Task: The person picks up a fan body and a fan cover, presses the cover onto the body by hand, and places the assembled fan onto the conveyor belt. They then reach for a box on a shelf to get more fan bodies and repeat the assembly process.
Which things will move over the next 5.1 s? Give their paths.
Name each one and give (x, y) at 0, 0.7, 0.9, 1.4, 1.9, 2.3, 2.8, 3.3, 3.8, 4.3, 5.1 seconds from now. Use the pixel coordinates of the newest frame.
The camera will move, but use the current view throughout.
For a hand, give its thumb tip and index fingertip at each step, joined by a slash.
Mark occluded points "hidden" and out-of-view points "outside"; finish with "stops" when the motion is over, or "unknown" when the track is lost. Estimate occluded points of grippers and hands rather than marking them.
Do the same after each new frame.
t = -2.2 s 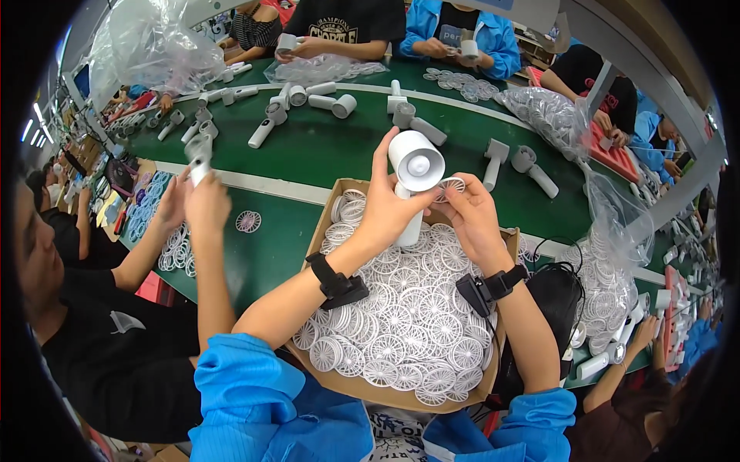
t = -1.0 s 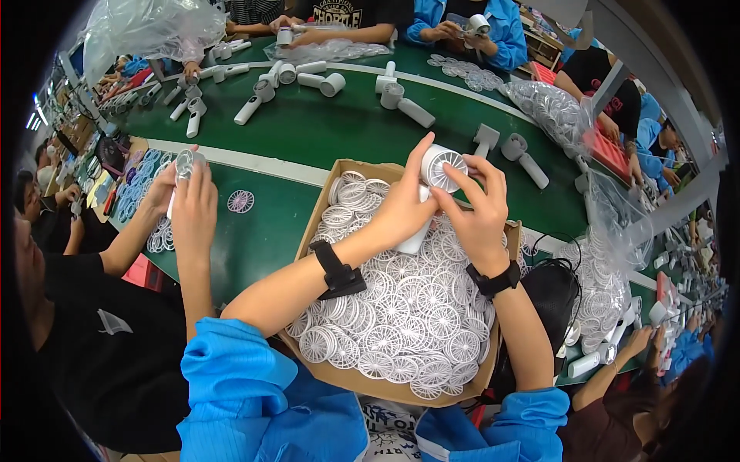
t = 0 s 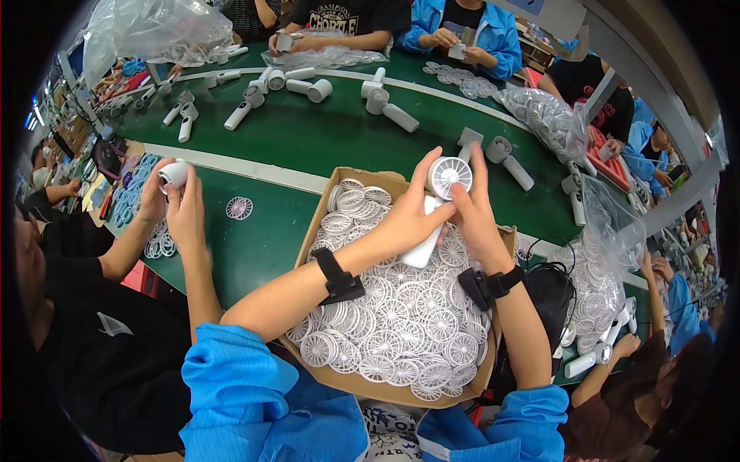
white handheld fan body: (437, 206) (424, 114) (392, 126) stops
round white spoked fan cover: (451, 177) (383, 111) hidden hidden hidden hidden hidden hidden hidden hidden hidden
white handheld fan body: (468, 143) (468, 143) (464, 141) (468, 120) (436, 166) (454, 177) (450, 175) (438, 173) (455, 195) (458, 197) (469, 206)
round white spoked fan cover: hidden hidden hidden (416, 230) (420, 236) (460, 180) (459, 184) (457, 186) (464, 174) (466, 178) (469, 184)
left hand: (447, 200)/(437, 158) (425, 148)/(414, 132) (458, 160)/(442, 156) (451, 139)/(443, 138) (435, 163)/(408, 116) (449, 183)/(417, 116) (449, 183)/(421, 118) (447, 180)/(420, 120) (455, 197)/(442, 144) (457, 200)/(447, 149) (463, 193)/(465, 153)
right hand: (450, 184)/(452, 162) (400, 256)/(391, 231) (409, 252)/(397, 235) (421, 237)/(417, 228) (420, 231)/(423, 226) (466, 182)/(464, 173) (468, 184)/(459, 175) (473, 187)/(450, 174) (457, 197)/(466, 172) (459, 199)/(466, 177) (479, 186)/(475, 160)

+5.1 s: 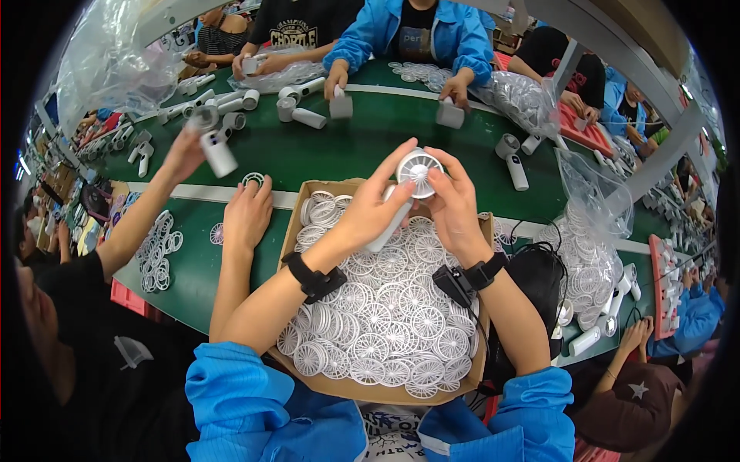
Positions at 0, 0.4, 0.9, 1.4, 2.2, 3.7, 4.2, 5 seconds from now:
white handheld fan body: (405, 196) (359, 172) (257, 122) stops
round white spoked fan cover: (420, 174) (367, 141) hidden hidden hidden hidden hidden hidden
white handheld fan body: (512, 159) (512, 159) (512, 159) (503, 155) (501, 153) (370, 187) (387, 204) (387, 210)
left hand: (412, 185)/(411, 143) (373, 157)/(365, 132) (383, 159)/(388, 151) (507, 176)/(506, 169) (484, 160)/(476, 149) (399, 179)/(378, 158) (409, 199)/(388, 149) (410, 207)/(397, 157)
right hand: (429, 174)/(425, 149) (399, 191)/(397, 170) (395, 245)/(381, 226) (384, 230)/(374, 211) (397, 234)/(390, 226) (406, 199)/(405, 171) (411, 200)/(411, 172) (410, 203)/(405, 180)

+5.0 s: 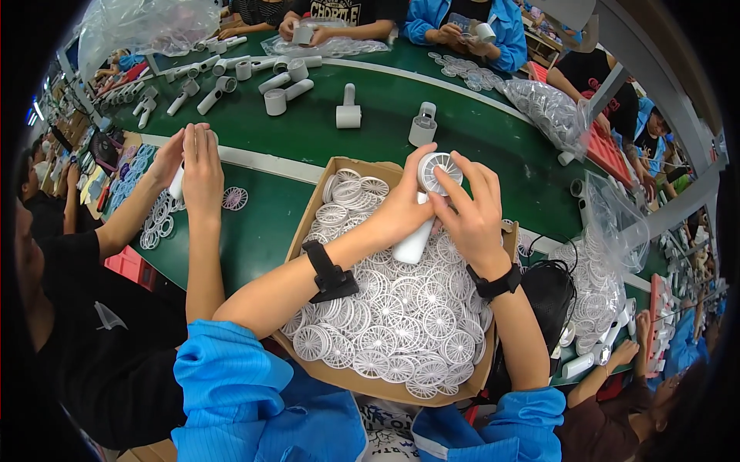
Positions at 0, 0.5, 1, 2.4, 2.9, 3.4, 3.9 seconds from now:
white handheld fan body: (425, 202) (430, 198) (433, 196) (400, 131) stops
round white spoked fan cover: (441, 173) (449, 177) (444, 176) (369, 114) stops
white handheld fan body: (423, 125) (423, 125) (423, 125) (401, 111) (417, 159) (484, 135) hidden
left hand: (439, 202)/(434, 147) (444, 186)/(441, 145) (444, 190)/(424, 143) (398, 131)/(392, 100) (413, 175)/(425, 131) (406, 170)/(408, 145) (421, 183)/(424, 178)
right hand: (441, 198)/(441, 173) (446, 188)/(447, 154) (449, 179)/(443, 159) (410, 238)/(403, 218) (430, 192)/(442, 167) (479, 161)/(482, 160) (580, 165)/(579, 168)

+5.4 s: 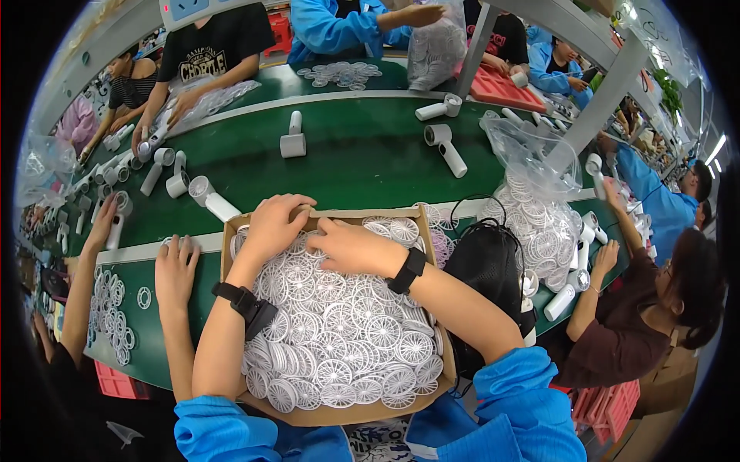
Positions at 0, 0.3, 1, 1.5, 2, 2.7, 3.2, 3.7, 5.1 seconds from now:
white handheld fan body: hidden hidden hidden (527, 116) (515, 109) (516, 109) (505, 111) (484, 114) (219, 190)
left hand: (303, 214)/(308, 205) (302, 214)/(307, 204) (305, 217)/(310, 211) (285, 233)/(288, 228) (297, 230)/(297, 229) (277, 236)/(282, 236) (300, 226)/(304, 223) (298, 221)/(305, 218) (243, 186)/(205, 157)
right hand: (324, 267)/(314, 251) (323, 269)/(316, 255) (499, 115)/(495, 93) (530, 120)/(537, 111) (526, 121)/(527, 104) (529, 117)/(529, 106) (511, 113)/(519, 104) (464, 101)/(477, 104) (354, 266)/(349, 247)

